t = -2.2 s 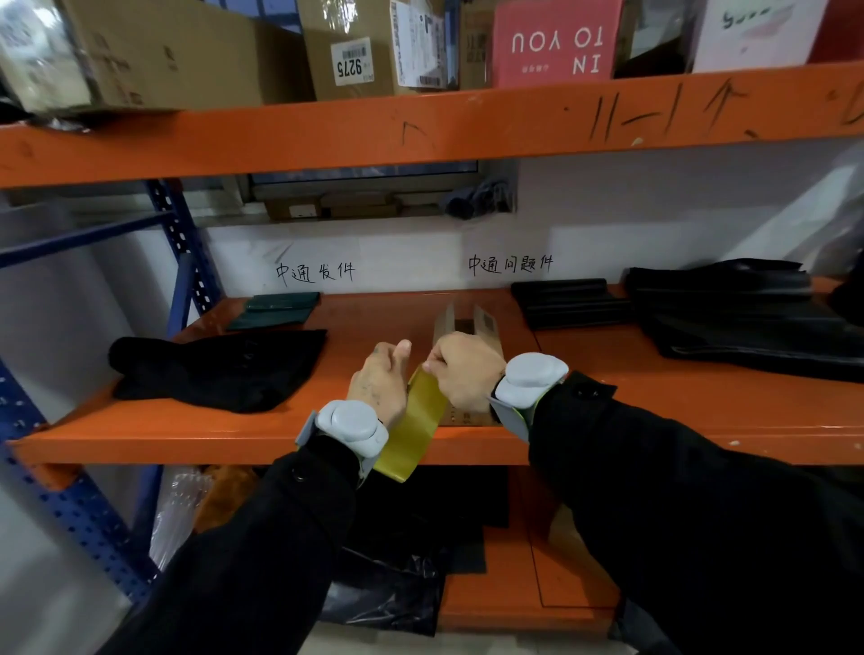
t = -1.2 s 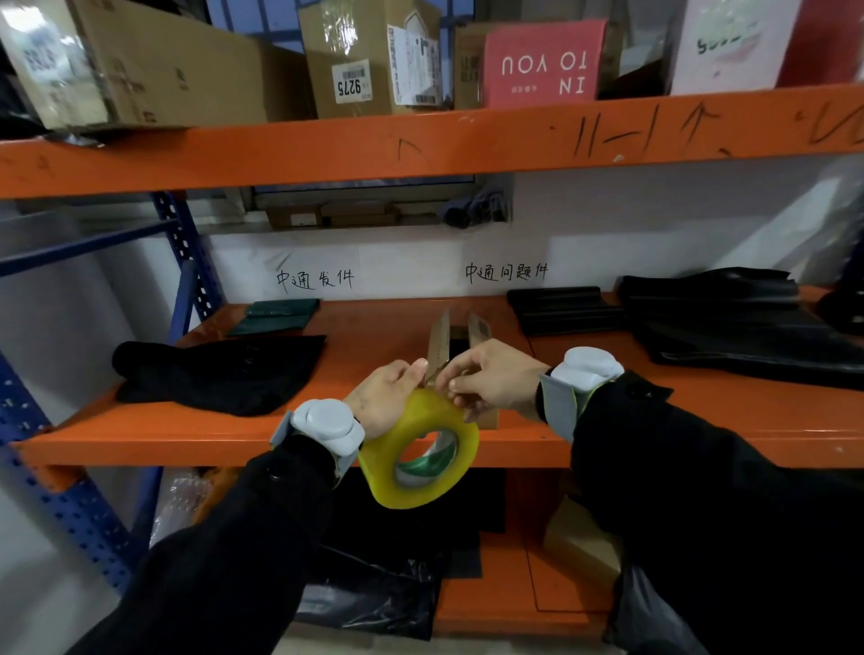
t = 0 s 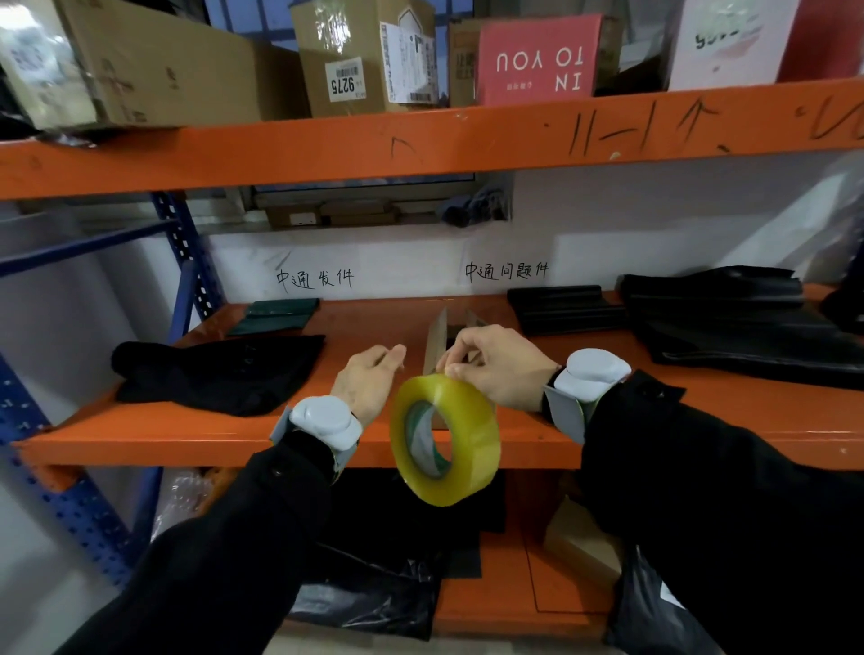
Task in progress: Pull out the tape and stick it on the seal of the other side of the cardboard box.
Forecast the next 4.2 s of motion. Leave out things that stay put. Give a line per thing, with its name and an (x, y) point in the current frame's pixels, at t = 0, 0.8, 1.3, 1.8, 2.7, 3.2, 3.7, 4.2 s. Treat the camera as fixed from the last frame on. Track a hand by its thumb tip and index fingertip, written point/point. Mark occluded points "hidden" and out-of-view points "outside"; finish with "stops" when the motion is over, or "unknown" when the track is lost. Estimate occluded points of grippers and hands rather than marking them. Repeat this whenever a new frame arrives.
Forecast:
yellow packing tape roll: (444, 440) (463, 444) (453, 440) (458, 449) (462, 461) (475, 466) (463, 463) (454, 461)
left hand: (402, 337)/(404, 374) (468, 384)/(444, 348) (486, 387)/(476, 367) (485, 392)/(461, 362) (487, 388)/(450, 357) (493, 405)/(468, 369) (488, 392)/(451, 346) (494, 387)/(460, 356)
right hand: (448, 367)/(449, 371) (460, 371)/(462, 378) (467, 358)/(470, 364) (476, 326)/(477, 330) (463, 320)/(470, 318) (464, 294)/(469, 290) (464, 275)/(470, 272) (466, 291)/(470, 291)

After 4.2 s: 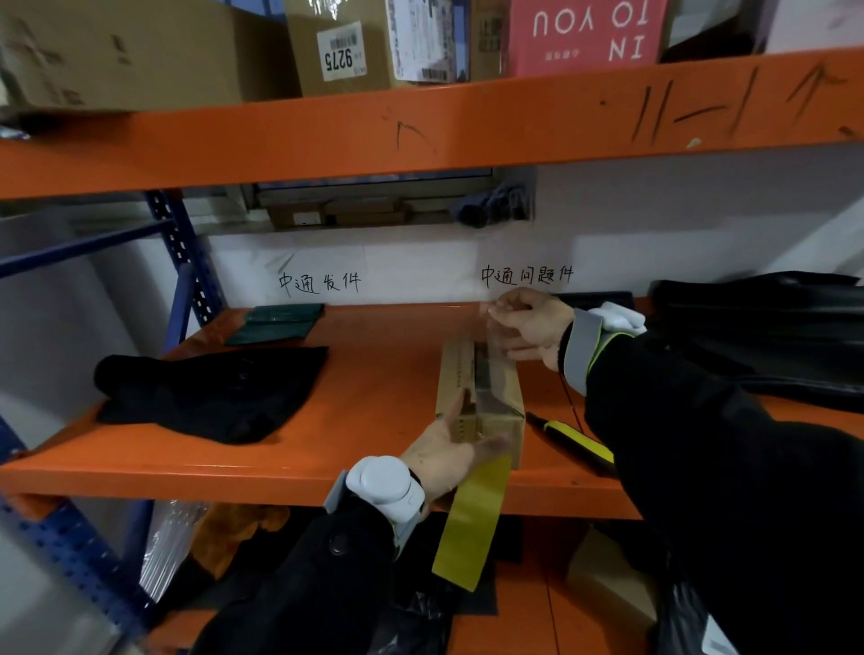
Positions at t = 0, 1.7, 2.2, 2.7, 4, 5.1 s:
yellow packing tape roll: (473, 520) (484, 503) (487, 506) (491, 505) (474, 503) (468, 520)
left hand: (523, 434)/(479, 386) (483, 397)/(455, 376) (486, 398)/(461, 377) (488, 401)/(461, 376) (485, 418)/(460, 389) (474, 425)/(474, 397)
right hand: (487, 309)/(492, 307) (458, 326)/(465, 326) (457, 333)/(467, 335) (453, 337)/(462, 338) (453, 353)/(460, 339) (462, 370)/(464, 371)

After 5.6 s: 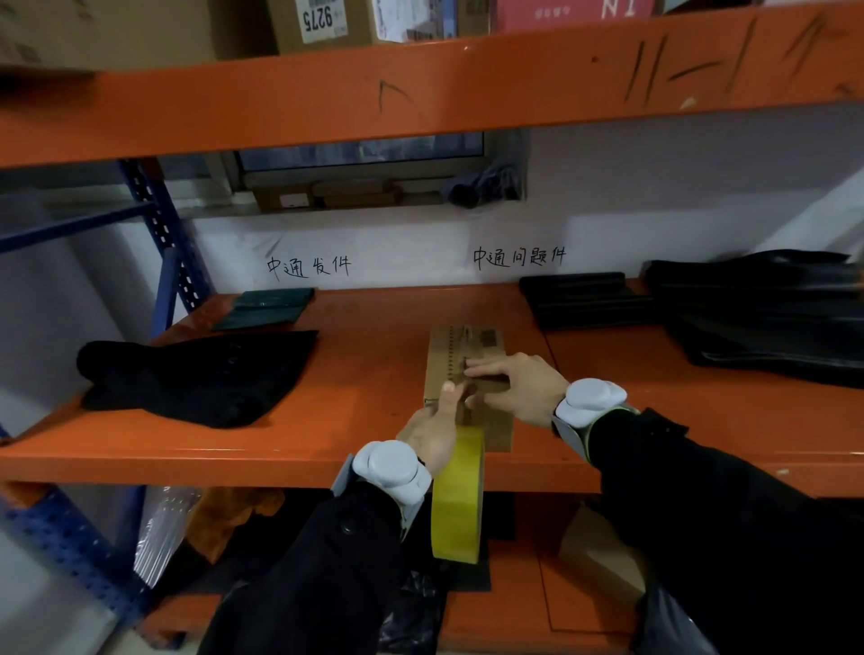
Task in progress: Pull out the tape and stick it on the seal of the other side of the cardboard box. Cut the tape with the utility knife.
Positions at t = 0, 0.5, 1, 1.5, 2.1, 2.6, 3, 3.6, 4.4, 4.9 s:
yellow and black utility knife: (547, 415) (547, 415) (547, 415) (563, 401) (530, 410) (522, 405) (519, 408) (509, 407) (508, 408) (525, 411)
left hand: (450, 376)/(464, 382) (442, 377)/(456, 375) (442, 370)/(462, 373) (446, 370)/(462, 374) (447, 373)/(463, 378) (448, 375)/(463, 374) (452, 370)/(471, 374) (453, 359)/(473, 373) (453, 359)/(469, 373) (459, 356)/(471, 373)
right hand: (464, 398)/(463, 368) (470, 399)/(463, 364) (538, 367)/(538, 348) (573, 409)/(578, 414) (543, 428)/(548, 423) (521, 425)/(505, 409) (519, 423)/(504, 408) (517, 420)/(497, 407) (514, 418)/(495, 404) (530, 421)/(511, 405)

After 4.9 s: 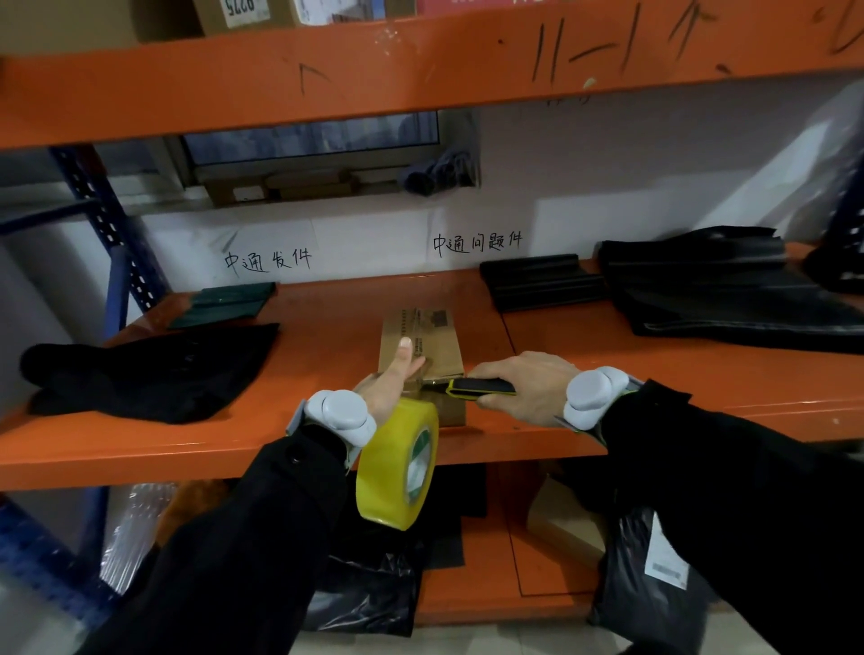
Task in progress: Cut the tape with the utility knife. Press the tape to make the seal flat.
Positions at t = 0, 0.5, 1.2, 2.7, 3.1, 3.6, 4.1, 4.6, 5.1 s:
yellow packing tape roll: (397, 463) (394, 465) (395, 464) (387, 486) (364, 482) (292, 415) (323, 388) (314, 396) (311, 397)
yellow and black utility knife: (483, 388) (468, 387) (474, 388) (534, 394) (523, 382) (497, 376) (502, 397) hidden hidden
left hand: (407, 334)/(425, 351) (406, 335)/(424, 352) (407, 337)/(423, 353) (390, 339)/(408, 347) (364, 340)/(384, 347) (267, 289)/(288, 298) (332, 288)/(324, 291) (369, 330)/(346, 307) (394, 332)/(390, 311)
right hand: (476, 391)/(459, 377) (464, 391)/(444, 376) (466, 391)/(451, 374) (541, 400)/(520, 378) (530, 391)/(530, 373) (510, 386)/(511, 369) (452, 318)/(466, 299) (411, 372)/(416, 333) (417, 369)/(422, 334)

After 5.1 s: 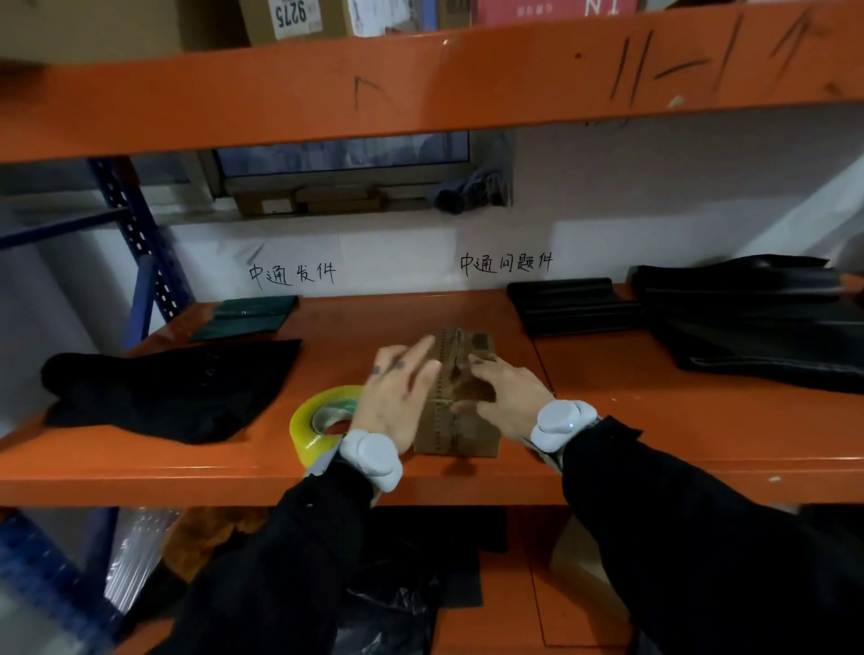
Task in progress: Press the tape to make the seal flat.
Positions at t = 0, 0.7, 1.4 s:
left hand: (431, 362)/(426, 339) (441, 421)/(445, 371) (430, 381)/(437, 344)
right hand: (452, 403)/(457, 364) (476, 417)/(467, 360) (466, 371)/(467, 343)

